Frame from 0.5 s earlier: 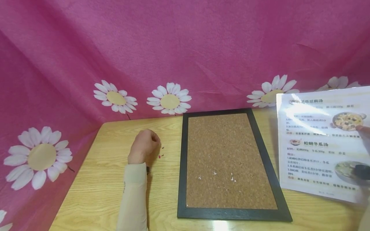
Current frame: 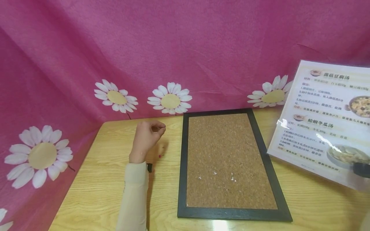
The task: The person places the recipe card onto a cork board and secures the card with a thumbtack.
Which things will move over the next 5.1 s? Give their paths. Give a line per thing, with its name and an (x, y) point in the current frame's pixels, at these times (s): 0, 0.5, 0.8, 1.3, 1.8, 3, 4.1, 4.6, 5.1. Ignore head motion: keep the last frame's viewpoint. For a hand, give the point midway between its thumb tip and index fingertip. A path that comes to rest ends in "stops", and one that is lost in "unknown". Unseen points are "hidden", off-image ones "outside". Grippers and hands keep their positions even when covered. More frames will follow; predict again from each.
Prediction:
laminated recipe card: hidden (292, 121) (268, 129) (248, 136) (241, 144) (235, 154) stops
blue thumbtack: (165, 127) (180, 120) (188, 118) (196, 112) (198, 114) (208, 118) stops
left hand: (170, 127) (184, 121) (191, 118) (197, 112) (200, 113) (210, 117) stops

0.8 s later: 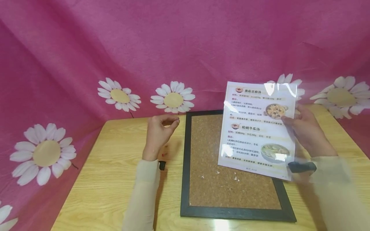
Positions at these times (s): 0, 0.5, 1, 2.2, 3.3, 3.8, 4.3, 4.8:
laminated recipe card: (259, 128) (240, 135) (232, 144) (227, 155) stops
blue thumbtack: (178, 119) (186, 113) (189, 114) (199, 119) stops
left hand: (181, 119) (188, 113) (190, 113) (200, 118) stops
right hand: (280, 110) (259, 114) (251, 122) (248, 133) (249, 132) (258, 134) (261, 137) (260, 137)

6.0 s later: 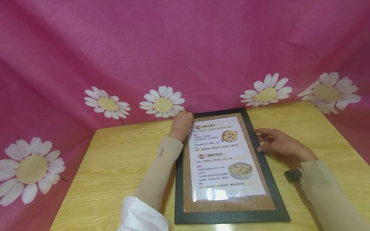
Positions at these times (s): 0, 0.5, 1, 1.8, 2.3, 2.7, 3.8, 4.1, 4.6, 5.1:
left hand: (193, 120) (192, 121) (192, 120) (187, 122) (169, 135) (163, 142) (163, 151) (162, 152) (160, 151) (158, 148)

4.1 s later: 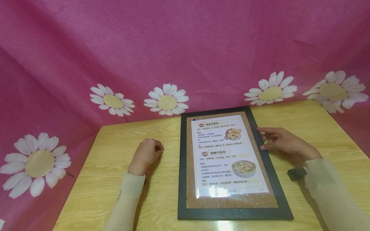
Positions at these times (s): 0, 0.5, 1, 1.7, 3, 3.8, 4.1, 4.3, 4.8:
red thumbtack: (162, 151) (160, 150) (160, 149) (171, 140) (215, 120) hidden hidden hidden hidden
left hand: (166, 149) (163, 148) (162, 145) (174, 136) (215, 120) (222, 120) (225, 117) (227, 114) (230, 111)

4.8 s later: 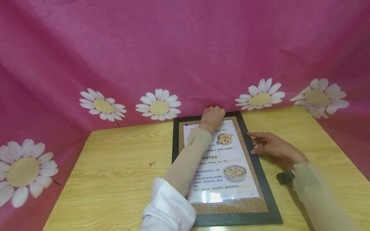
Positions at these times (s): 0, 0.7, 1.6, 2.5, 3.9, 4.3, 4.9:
left hand: (222, 116) (223, 118) (222, 122) (190, 125) (158, 156) (158, 159) (157, 160)

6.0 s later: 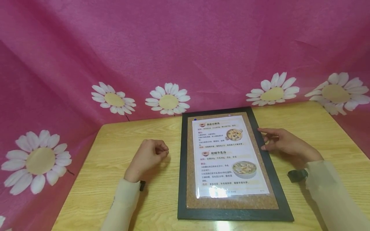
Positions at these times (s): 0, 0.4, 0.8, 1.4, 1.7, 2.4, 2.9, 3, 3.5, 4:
green thumbtack: (168, 153) (179, 156) (195, 173) (200, 183) (200, 186) hidden hidden hidden hidden hidden
left hand: (171, 152) (181, 157) (197, 172) (202, 180) (202, 183) (204, 192) (208, 194) stops

